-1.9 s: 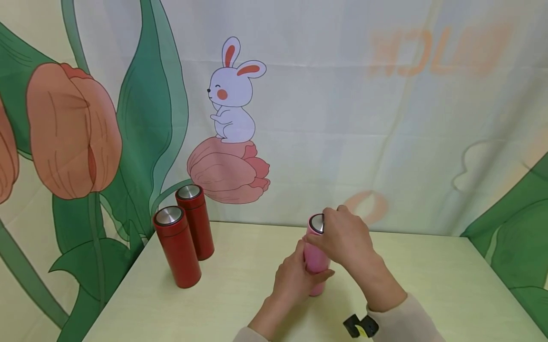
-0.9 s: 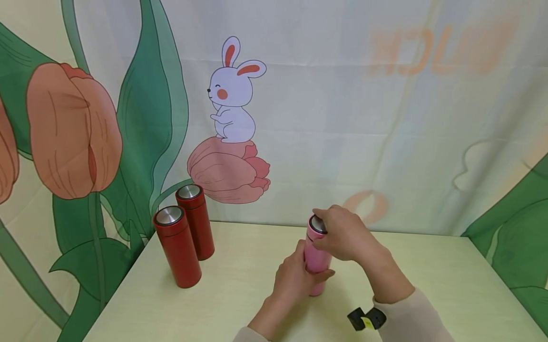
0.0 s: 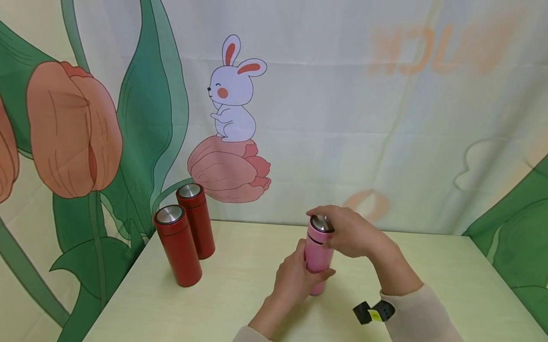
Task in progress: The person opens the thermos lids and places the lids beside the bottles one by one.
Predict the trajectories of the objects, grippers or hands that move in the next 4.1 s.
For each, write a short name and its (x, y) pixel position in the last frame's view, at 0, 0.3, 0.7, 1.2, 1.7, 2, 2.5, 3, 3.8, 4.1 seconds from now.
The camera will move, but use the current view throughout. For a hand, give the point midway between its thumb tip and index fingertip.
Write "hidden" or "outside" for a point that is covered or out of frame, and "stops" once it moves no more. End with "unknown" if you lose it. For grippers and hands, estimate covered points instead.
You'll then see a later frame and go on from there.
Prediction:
pink thermos lid with steel top: (321, 228) (321, 228) (322, 228) (324, 222) (336, 218) (342, 221) (345, 229) (347, 241) (346, 256) (347, 261)
right hand: (308, 221) (308, 221) (308, 220) (308, 217) (316, 214) (321, 216) (326, 224) (330, 234) (329, 247) (330, 252)

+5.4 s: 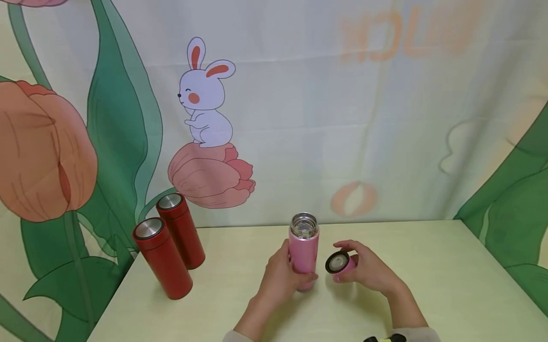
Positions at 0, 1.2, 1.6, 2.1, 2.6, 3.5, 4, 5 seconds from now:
pink thermos bottle: (303, 256) (287, 233) (284, 226) (282, 220) stops
pink thermos lid with steel top: (340, 265) (327, 251) (321, 246) (315, 239) (312, 235) stops
left hand: (300, 250) (282, 232) (279, 225) (278, 218) (277, 215) (279, 215) (277, 215) (261, 240)
right hand: (321, 251) (311, 239) (307, 236) (301, 229) (299, 226) (300, 226) (301, 226) (312, 241)

